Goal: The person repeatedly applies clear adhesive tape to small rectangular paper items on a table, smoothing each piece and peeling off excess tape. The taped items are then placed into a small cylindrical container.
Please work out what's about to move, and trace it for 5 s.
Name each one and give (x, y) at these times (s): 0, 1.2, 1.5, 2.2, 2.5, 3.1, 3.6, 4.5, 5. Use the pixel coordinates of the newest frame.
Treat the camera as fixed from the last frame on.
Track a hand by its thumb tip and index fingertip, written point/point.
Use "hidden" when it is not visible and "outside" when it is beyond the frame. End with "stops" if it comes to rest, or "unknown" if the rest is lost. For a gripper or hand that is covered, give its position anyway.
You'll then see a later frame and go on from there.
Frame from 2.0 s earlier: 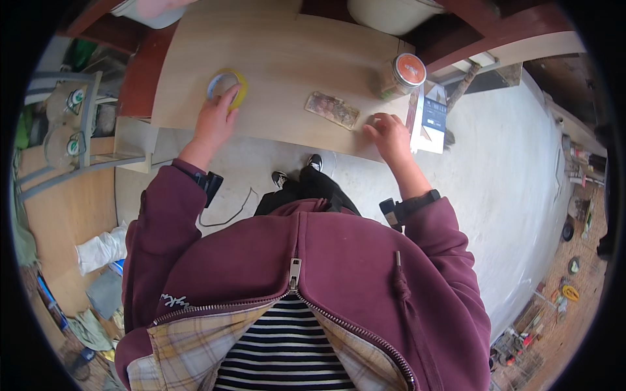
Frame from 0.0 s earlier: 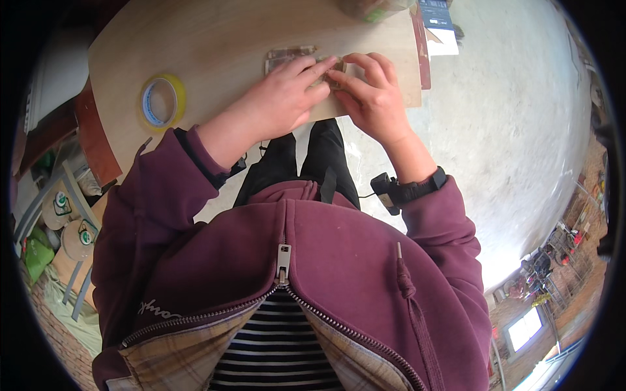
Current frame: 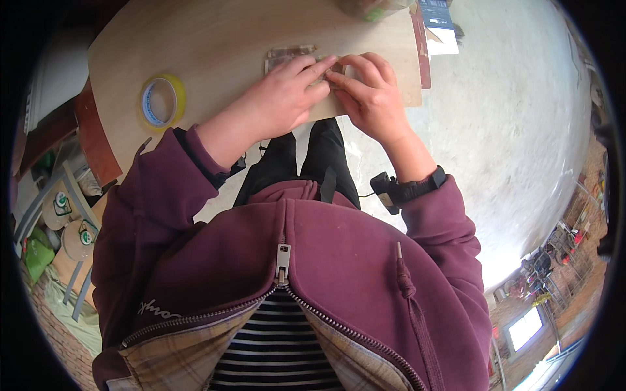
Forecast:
yellowish clear tape roll: (161, 101) (161, 101) (161, 101) (161, 101) (161, 101) (186, 99) (273, 170) (344, 181) (321, 222)
large torn banknote half: (336, 74) (333, 69) (332, 70) (334, 71) (324, 71) stops
left hand: (307, 99)/(321, 84) (298, 102)/(318, 87) (299, 108)/(313, 92) (308, 100)/(319, 87) (231, 86)/(230, 64) (183, 127)/(178, 114) (256, 210)/(265, 179) (323, 215)/(327, 183) (288, 214)/(308, 203)
right hand: (342, 90)/(332, 70) (345, 91)/(335, 77) (344, 92)/(335, 77) (346, 92)/(335, 79) (348, 92)/(335, 77) (359, 103)/(365, 81) (311, 190)/(334, 147) (406, 171)/(413, 169) (396, 237)/(393, 249)

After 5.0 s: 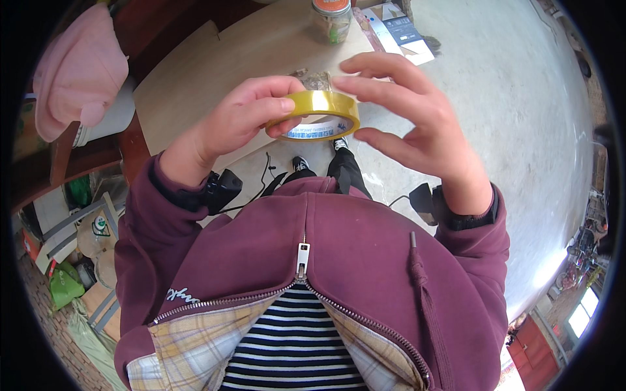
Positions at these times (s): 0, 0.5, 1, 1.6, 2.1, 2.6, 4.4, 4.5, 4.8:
yellowish clear tape roll: (313, 115) (297, 135) (198, 224) (177, 310) (165, 307) (197, 103) hidden hidden hidden
strip of clear tape: hidden hidden (476, 253) hidden hidden hidden (315, 87) stops
left hand: (292, 104)/(306, 115) (280, 111)/(292, 125) (103, 221)/(126, 205) (97, 301)/(124, 279) (98, 301)/(125, 291) (196, 119)/(189, 109) (316, 100)/(317, 114) (316, 100)/(316, 114) (317, 100)/(313, 117)
right hand: (368, 126)/(341, 90) (342, 121)/(339, 117) (516, 227)/(526, 260) (527, 300)/(544, 296) (436, 66)/(435, 88) (371, 104)/(372, 96) (313, 74)/(314, 72) stops

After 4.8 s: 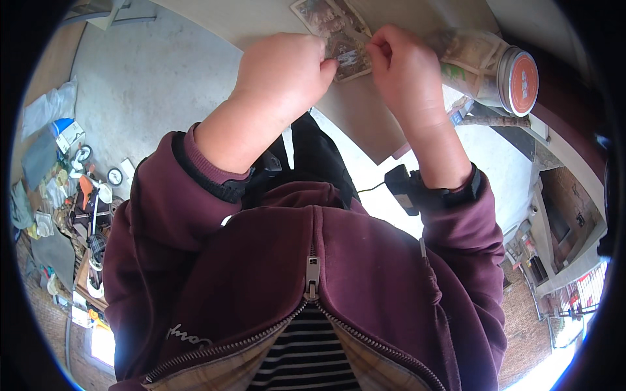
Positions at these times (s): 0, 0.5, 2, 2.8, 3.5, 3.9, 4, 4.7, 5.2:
large torn banknote half: (348, 54) (347, 54) (375, 328) (351, 364) (441, 360) (461, 375) (441, 383) outside outside
strip of clear tape: (350, 49) (345, 48) (394, 320) (375, 372) (469, 368) (447, 380) outside hidden hidden
left hand: (335, 62)/(303, 67) (327, 67)/(289, 67) (382, 357)/(342, 287) (367, 385)/(369, 326) outside/(428, 368) unknown
right hand: (372, 44)/(377, 42) (371, 46)/(375, 41) (433, 344)/(426, 306) outside/(405, 355) (392, 352)/(403, 302) (391, 364)/(408, 302) (378, 369)/(398, 314) outside/(459, 358) (401, 369)/(453, 339)

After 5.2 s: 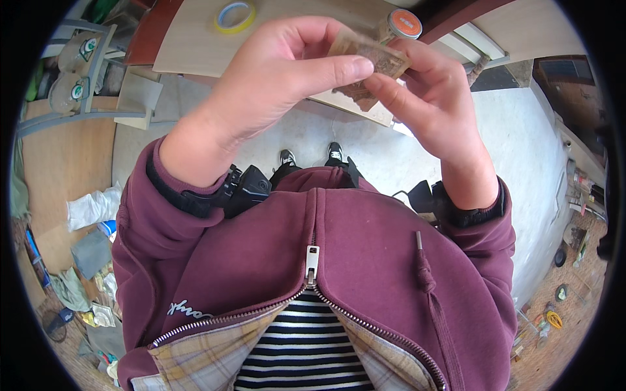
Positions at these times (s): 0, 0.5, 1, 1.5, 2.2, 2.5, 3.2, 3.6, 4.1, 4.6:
large torn banknote half: (367, 66) (360, 45) (374, 42) (391, 60) (407, 54) (403, 54) (393, 73) (390, 79) (354, 130) (350, 98)
left hand: (363, 57)/(366, 56) (342, 37)/(343, 29) (343, 35)/(349, 16) (380, 47)/(382, 43) (370, 44)/(369, 25) (350, 52)/(347, 33) (359, 57)/(357, 38) (370, 68)/(362, 65) (344, 119)/(333, 116) (316, 95)/(310, 92)
right hand: (367, 78)/(366, 57) (390, 56)/(404, 50) (397, 53)/(407, 47) (395, 54)/(391, 54) (400, 43)/(388, 37) (397, 44)/(379, 34) (390, 52)/(377, 51) (380, 56)/(374, 47) (351, 107)/(352, 108) (358, 86)/(360, 89)

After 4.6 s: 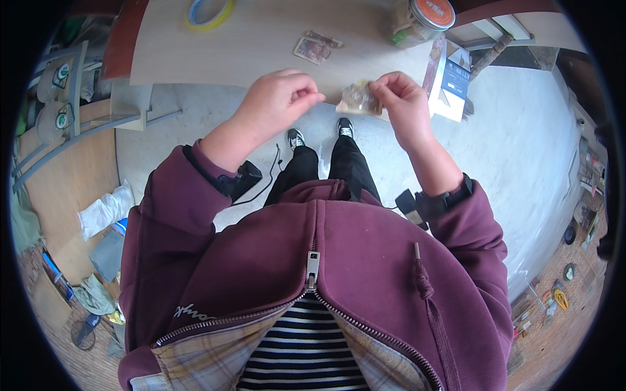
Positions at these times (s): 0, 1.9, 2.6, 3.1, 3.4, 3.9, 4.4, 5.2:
large torn banknote half: (361, 99) (346, 69) (347, 68) (349, 66) (349, 64) (346, 65) stops
left hand: (318, 100)/(311, 96) (310, 101)/(328, 67) (311, 103)/(329, 74) (310, 105)/(328, 77) (306, 109)/(329, 82) unknown
right hand: (369, 84)/(372, 87) (357, 69)/(365, 60) (356, 75)/(358, 64) (346, 93)/(335, 73) (348, 91)/(335, 73) (347, 90)/(336, 73) (352, 61)/(356, 48) (347, 53)/(346, 54)

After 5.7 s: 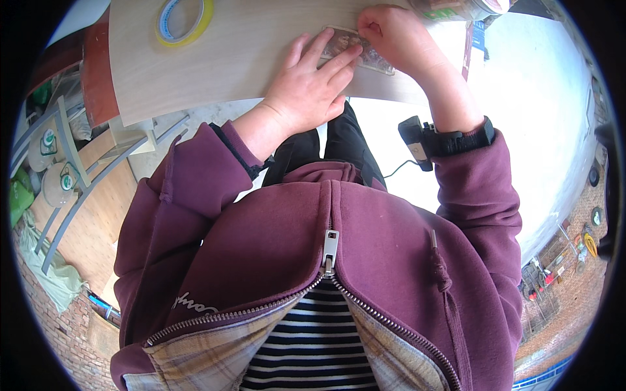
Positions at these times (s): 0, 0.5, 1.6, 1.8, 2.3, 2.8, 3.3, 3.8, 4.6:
right hand: (367, 30)/(365, 31) (366, 33)/(357, 27) (380, 54)/(376, 35) (381, 54)/(375, 37) (381, 53)/(373, 38) (379, 55)/(373, 37) (380, 57)/(368, 36) (371, 45)/(366, 31) (363, 33)/(363, 28)

